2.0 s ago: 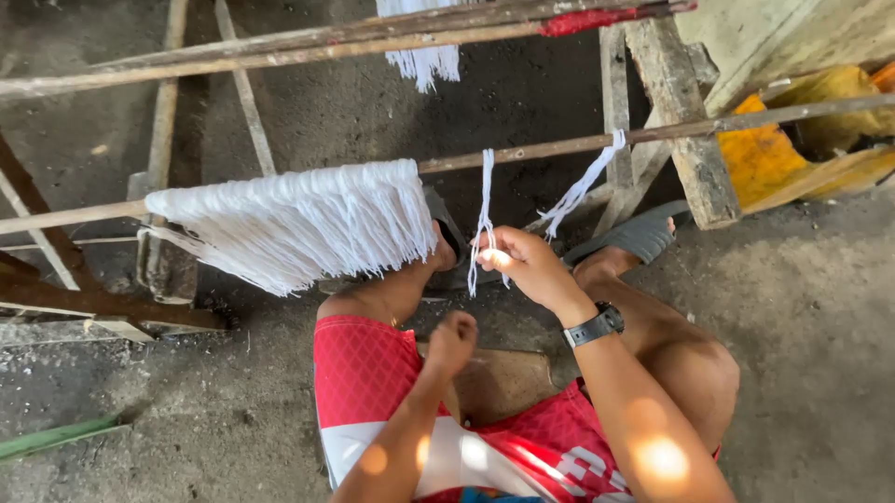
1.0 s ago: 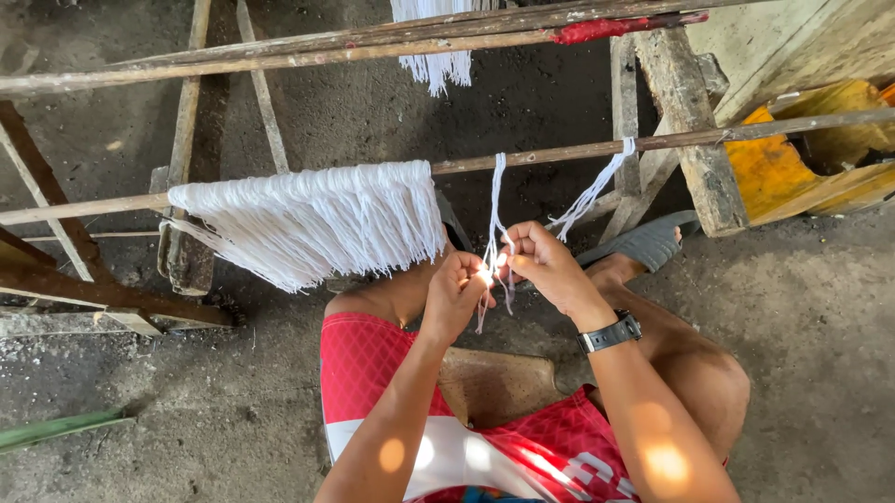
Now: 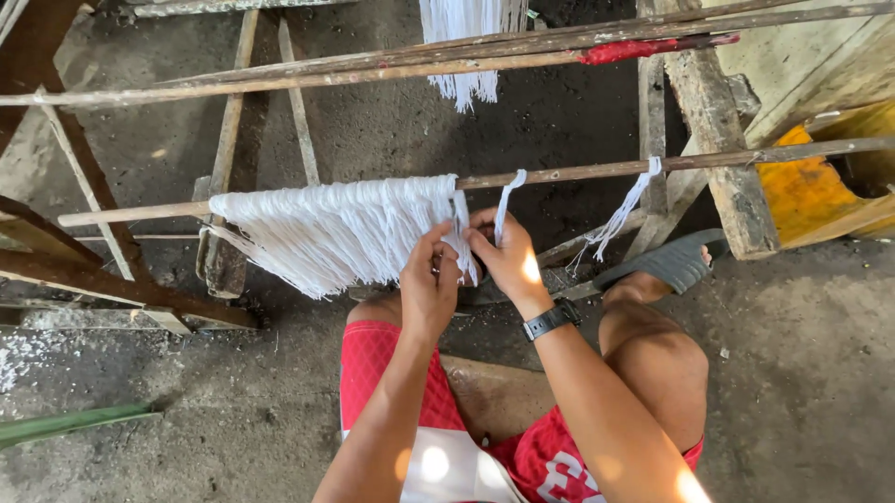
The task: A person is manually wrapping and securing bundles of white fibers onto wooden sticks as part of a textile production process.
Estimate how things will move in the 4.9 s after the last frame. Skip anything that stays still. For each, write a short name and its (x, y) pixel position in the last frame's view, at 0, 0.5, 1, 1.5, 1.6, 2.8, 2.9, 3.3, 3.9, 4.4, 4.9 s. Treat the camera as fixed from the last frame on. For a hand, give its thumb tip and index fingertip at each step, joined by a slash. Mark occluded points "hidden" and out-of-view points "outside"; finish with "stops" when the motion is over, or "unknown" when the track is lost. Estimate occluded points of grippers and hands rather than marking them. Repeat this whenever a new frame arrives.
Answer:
small bundle of white strings: (502, 217) (524, 227) (605, 211) stops
left hand: (446, 258)/(445, 228) (479, 225)/(480, 226) (464, 233)/(476, 232) (463, 236)/(466, 244) (449, 229)/(460, 235) (455, 236)/(455, 233) (455, 237)/(462, 239) (453, 236)/(461, 237) (475, 250)/(473, 252) (462, 249)/(468, 248) (462, 228)/(464, 222)
right hand: (465, 231)/(468, 223) (516, 231)/(507, 237) (584, 224)/(616, 193) (473, 224)/(476, 220) (481, 220)/(482, 215) (505, 211)/(495, 213) (545, 196)/(532, 197) (676, 231)/(687, 219) (472, 231)/(476, 223) (499, 212)/(492, 223) (470, 214)/(470, 209)

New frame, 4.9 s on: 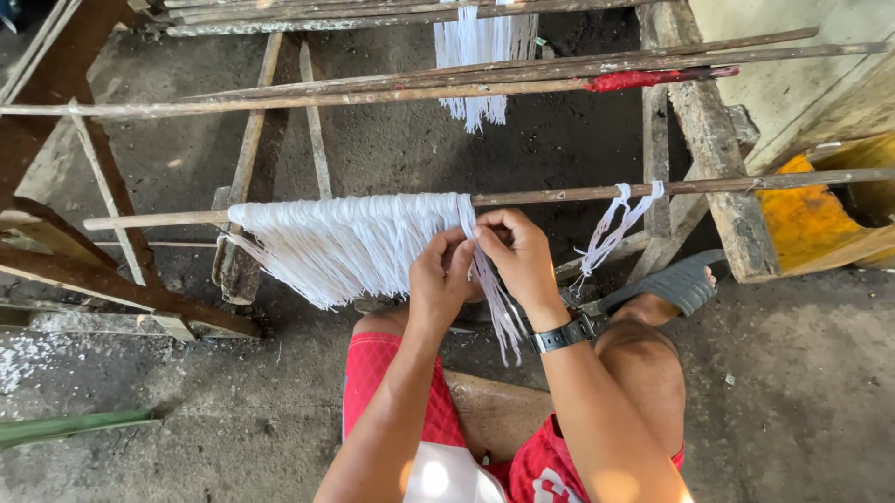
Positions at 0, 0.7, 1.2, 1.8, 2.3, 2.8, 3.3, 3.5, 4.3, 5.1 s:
thin bundle of white strings: hidden (498, 253) (515, 261) (506, 233) (511, 253) (513, 267) (508, 264) (506, 258) stops
left hand: (468, 244)/(470, 238) (484, 265)/(476, 264) (479, 316)/(479, 319) (463, 287)/(472, 278) (461, 262)/(460, 256) (496, 291)/(497, 300) (502, 307)/(495, 293) (503, 322)/(490, 322) (491, 296)/(503, 274) (485, 355)/(483, 360)
right hand: (477, 231)/(476, 226) (497, 234)/(490, 230) (514, 254)/(508, 249) (485, 253)/(474, 238) (500, 241)/(485, 241) (507, 266)/(499, 248) (510, 265)/(498, 246) (504, 262)/(493, 256) stops

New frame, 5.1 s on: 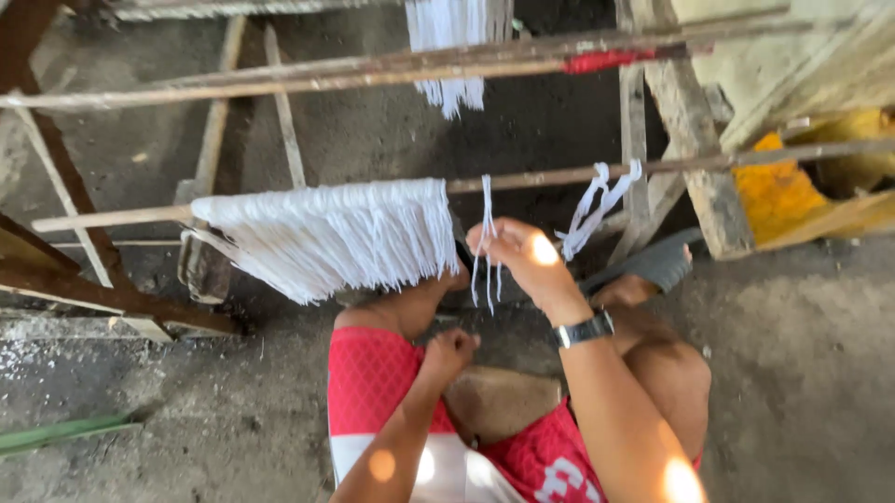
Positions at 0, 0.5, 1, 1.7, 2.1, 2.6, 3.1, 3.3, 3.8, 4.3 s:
thin bundle of white strings: (487, 238) (489, 222) (499, 218) (502, 208) (502, 207) (504, 215) (510, 232) (514, 227) (510, 233) (506, 235)
left hand: (469, 339)/(467, 345) (435, 274)/(445, 277) (448, 247)/(456, 240) (477, 249)/(477, 208) (479, 249)/(468, 196) (470, 312)/(471, 291) (478, 255)/(491, 233) (485, 269)/(501, 267) (486, 280)/(504, 283) (478, 276)/(487, 271)
right hand: (482, 240)/(473, 235) (462, 230)/(465, 207) (481, 217)/(477, 214) (482, 220)/(482, 191) (484, 201)/(485, 192) (471, 212)/(467, 208) (509, 221)/(485, 223) (502, 231)/(487, 222) (485, 254)/(486, 242) (498, 238)/(486, 228)

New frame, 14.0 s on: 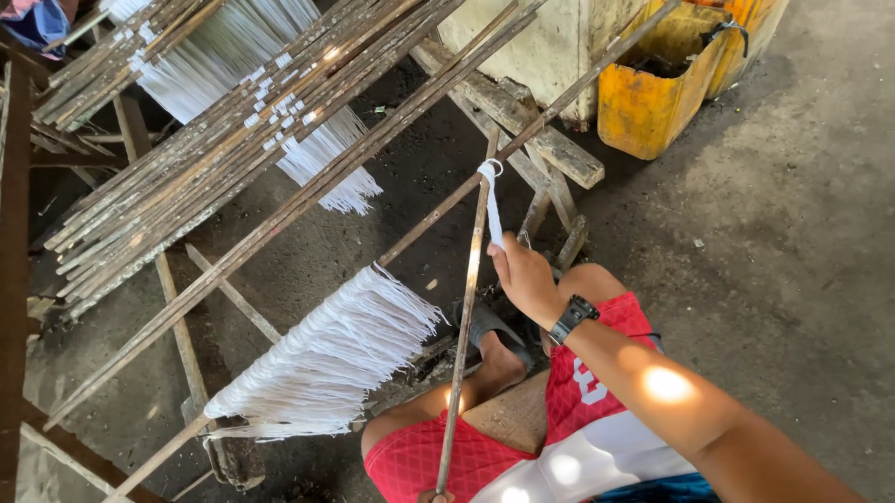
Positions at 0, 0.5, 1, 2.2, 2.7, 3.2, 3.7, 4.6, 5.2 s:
wooden stick with red-wrapped end: hidden hidden (493, 326) (666, 231) (724, 328) (444, 417) (114, 145) (284, 143) (295, 140)
small bundle of white strings: (492, 207) (492, 222) (494, 182) (841, 31) (867, 83) (552, 257) outside (298, 158) (307, 169)
right hand: (497, 248)/(495, 249) (490, 270)/(497, 276) (492, 180)/(502, 155) outside outside (546, 277)/(504, 268) (322, 10)/(331, 12) (367, 99)/(351, 65) (350, 128)/(347, 108)

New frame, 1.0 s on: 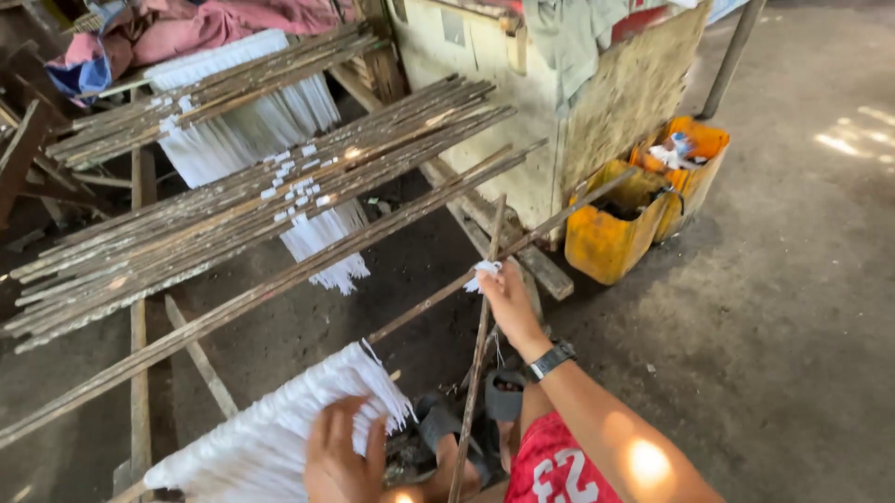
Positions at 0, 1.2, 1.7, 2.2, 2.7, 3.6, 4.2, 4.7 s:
wooden stick with red-wrapped end: (468, 405) (621, 340) (666, 413) (439, 462) (199, 196) (306, 215) (317, 215) (306, 202)
small bundle of white strings: (484, 277) (739, 211) (755, 248) (539, 335) (348, 116) (314, 229) (320, 240) (309, 223)
left hand: (386, 418)/(371, 402) (349, 351)/(331, 349) (426, 490)/(382, 428) outside (146, 232)/(131, 242) (244, 271)/(232, 260) (245, 258)/(232, 259) (243, 253)/(223, 246)
right hand: (483, 274)/(491, 256) (837, 99)/(792, 116) outside/(857, 154) (534, 350)/(497, 343) (375, 128)/(381, 131) (384, 193)/(376, 166) (364, 213)/(365, 197) (347, 224)/(343, 218)

